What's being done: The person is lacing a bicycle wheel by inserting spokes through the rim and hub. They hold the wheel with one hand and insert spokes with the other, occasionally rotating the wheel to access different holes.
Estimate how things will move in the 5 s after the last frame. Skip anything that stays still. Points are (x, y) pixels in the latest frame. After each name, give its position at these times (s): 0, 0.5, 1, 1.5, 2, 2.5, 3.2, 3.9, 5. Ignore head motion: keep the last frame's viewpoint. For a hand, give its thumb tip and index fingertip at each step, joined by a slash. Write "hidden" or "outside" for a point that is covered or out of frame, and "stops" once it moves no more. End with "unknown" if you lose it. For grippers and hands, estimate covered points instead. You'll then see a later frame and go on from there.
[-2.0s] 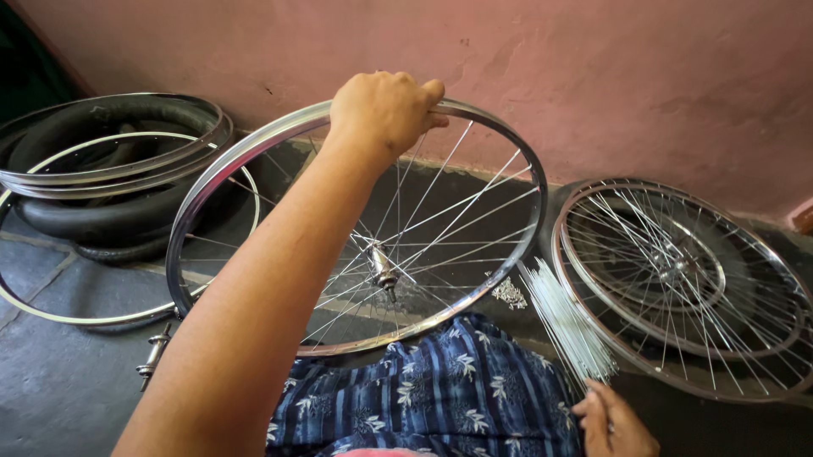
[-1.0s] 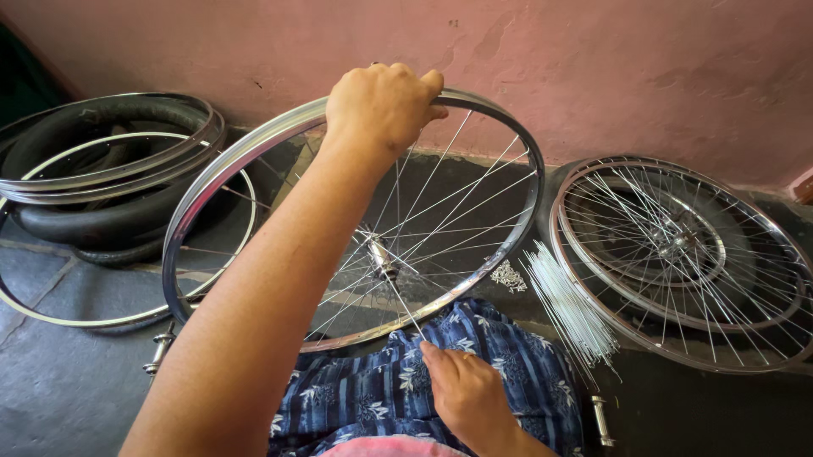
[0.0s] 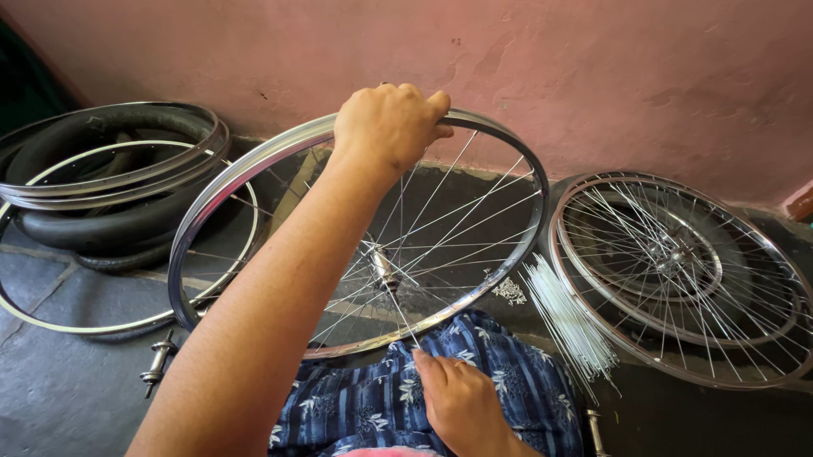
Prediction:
thin steel spoke: (401, 315) (404, 314) (398, 313) (399, 311) (400, 314) (400, 316) (400, 308) (426, 338) hidden
left hand: (452, 132)/(427, 113) (447, 132)/(422, 115) (444, 131)/(419, 113) (444, 130)/(418, 111) (440, 130)/(414, 110) (440, 131)/(414, 110) (441, 126)/(416, 107) (441, 105)/(424, 90) (441, 112)/(429, 94)
right hand: (421, 374)/(420, 354) (429, 373)/(425, 350) (420, 370)/(414, 348) (427, 369)/(417, 344) (429, 370)/(420, 349) (426, 367)/(418, 348) (425, 358)/(418, 341) (485, 418)/(473, 391) (554, 432)/(544, 417)

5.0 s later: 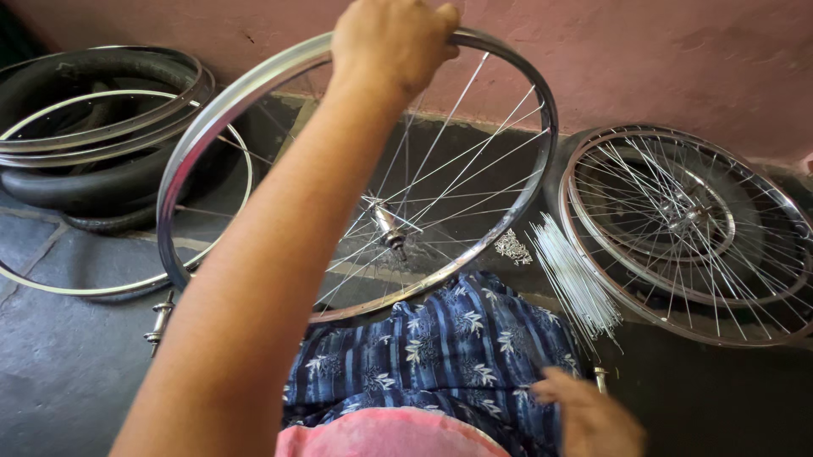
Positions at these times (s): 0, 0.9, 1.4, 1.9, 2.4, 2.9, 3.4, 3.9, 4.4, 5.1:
partly laced chrome bicycle wheel: (373, 185) (345, 185) (355, 179) (415, 138) (360, 138) (370, 123) (399, 118) (388, 115) (391, 115) (384, 113)
thin steel spoke: hidden hidden hidden hidden hidden (461, 185) (452, 208) (474, 203) (450, 206) (466, 207)
left hand: (456, 49)/(442, 27) (339, 88)/(310, 30) (357, 74)/(317, 35) (401, 40)/(381, 2) outside (292, 56)/outside (350, 36)/outside (336, 28)/outside (332, 30)/outside (326, 24)/outside
right hand: (564, 394)/(555, 379) (538, 236)/(524, 229) (510, 228)/(497, 234) (537, 234)/(531, 234) (442, 263)/(432, 265) (457, 228)/(485, 204) (483, 240)/(488, 229) (519, 232)/(527, 226) (475, 234)/(476, 233) (506, 242)/(515, 234)

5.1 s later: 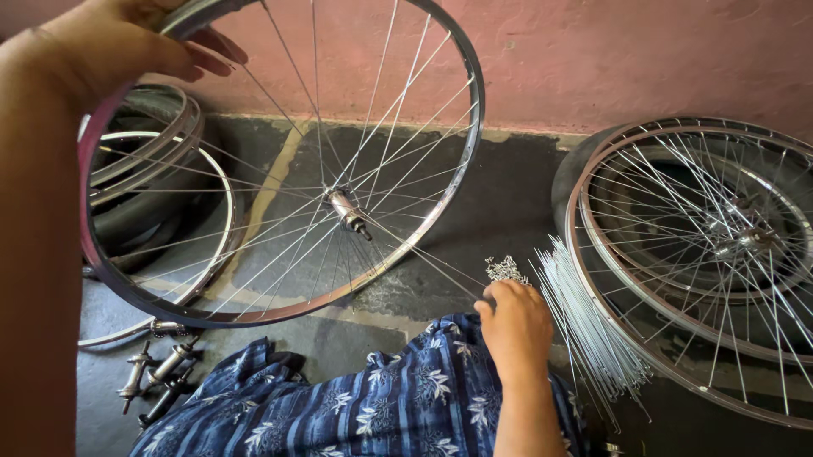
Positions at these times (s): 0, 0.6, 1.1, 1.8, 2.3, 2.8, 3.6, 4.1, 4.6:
partly laced chrome bicycle wheel: (299, 163) (317, 167) (297, 174) (301, 182) (273, 209) (304, 189) (281, 198) (263, 215) (265, 217)
thin steel spoke: (428, 255) (419, 252) (386, 254) (382, 242) (371, 252) (387, 245) (382, 253) (378, 262) (373, 272)
left hand: (195, 73)/(233, 19) (228, 70)/(275, 34) (202, 73)/(226, 51) (255, 345)/(224, 317) (204, 291)/(178, 256) (278, 346)/(252, 318) (185, 348)/(179, 332) (149, 343)/(144, 345) (140, 337)/(136, 343)
right hand: (478, 297)/(488, 286) (470, 293)/(461, 279) (409, 302)/(407, 285) (408, 291)/(406, 279) (409, 292)/(408, 282) (416, 289)/(413, 277) (415, 292)/(414, 281) (425, 302)/(422, 292) (379, 204)/(393, 184)

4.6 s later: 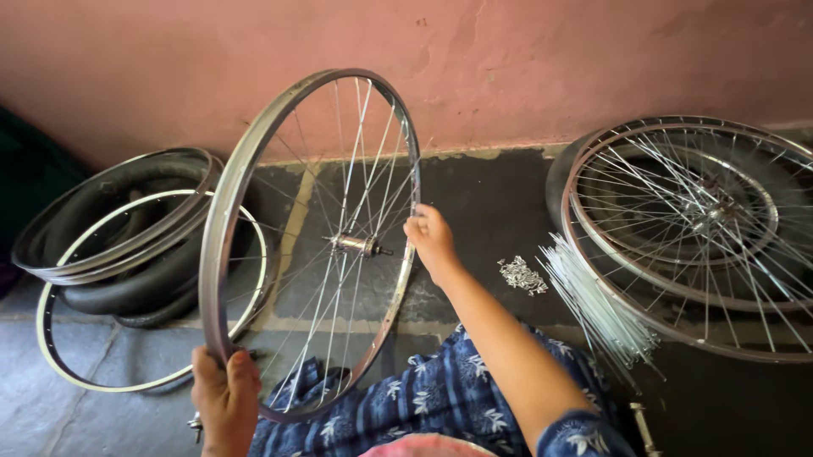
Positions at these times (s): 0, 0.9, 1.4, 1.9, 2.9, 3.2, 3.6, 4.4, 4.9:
partly laced chrome bicycle wheel: (320, 245) (317, 223) (335, 223) (325, 234) (326, 248) (325, 250) (330, 258) (347, 251) (324, 273)
thin steel spoke: (410, 281) (410, 299) (395, 323) (385, 313) (308, 216) (310, 203) (308, 189) (342, 203) hidden
left hand: (238, 353)/(232, 360) (191, 304)/(181, 296) (198, 290)/(188, 276) (225, 326)/(209, 315) (236, 356)/(216, 342) (231, 366)/(215, 354) (234, 377)/(213, 360) (302, 394)/(287, 380) (299, 239)/(295, 199)
right hand: (405, 224)/(413, 206) (403, 291)/(398, 284) (410, 352)/(400, 341) (398, 343)/(392, 337) (319, 219)/(282, 180) (315, 211)/(327, 215) (310, 203)/(301, 199) (339, 195)/(334, 194) (314, 226)/(310, 231)

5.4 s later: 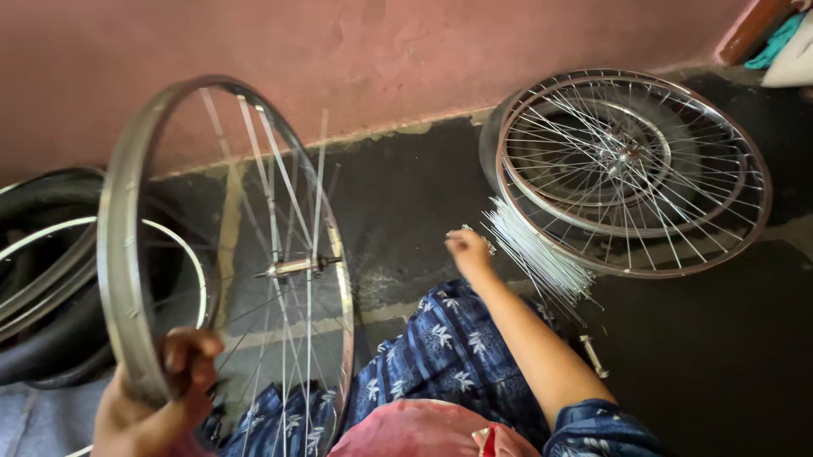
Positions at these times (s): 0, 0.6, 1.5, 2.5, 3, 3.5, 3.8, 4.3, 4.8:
partly laced chrome bicycle wheel: (241, 279) (222, 262) (266, 256) (314, 262) (307, 266) stops
small metal spoke nipple: hidden hidden hidden hidden (421, 328) (359, 320) (352, 322) stops
left hand: (201, 401)/(178, 366) (167, 383)/(165, 314) (287, 299)/(275, 272) (370, 309)/(382, 308) (363, 306)/(373, 301) stops
right hand: (447, 239)/(448, 231) (471, 260)/(485, 251) (427, 309)/(423, 312) (413, 436)/(409, 427) (432, 328)/(426, 315) (369, 321)/(365, 311) (358, 318)/(360, 312) stops

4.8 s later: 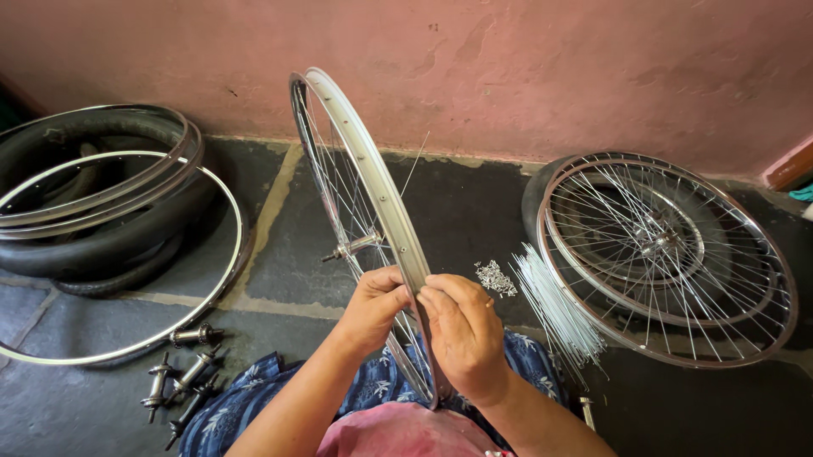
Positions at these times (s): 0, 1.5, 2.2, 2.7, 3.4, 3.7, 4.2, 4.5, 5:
partly laced chrome bicycle wheel: (371, 240) (371, 243) (370, 242) (370, 241) (326, 236) (296, 232) (318, 240) (327, 239) (340, 243)
left hand: (413, 290)/(421, 288) (415, 291)/(426, 299) (410, 297)/(419, 292) (409, 295)/(418, 292) (333, 324)/(312, 263) (244, 337)/(231, 268) (278, 351)/(275, 303) (293, 350)/(287, 307) (304, 361)/(305, 315)
right hand: (425, 296)/(427, 287) (435, 378)/(453, 358) (431, 379)/(446, 362) (431, 377)/(442, 361) (358, 431)/(354, 367) (373, 308)/(371, 281) (364, 213)/(373, 173) (354, 249)/(324, 224) (347, 260)/(316, 239)

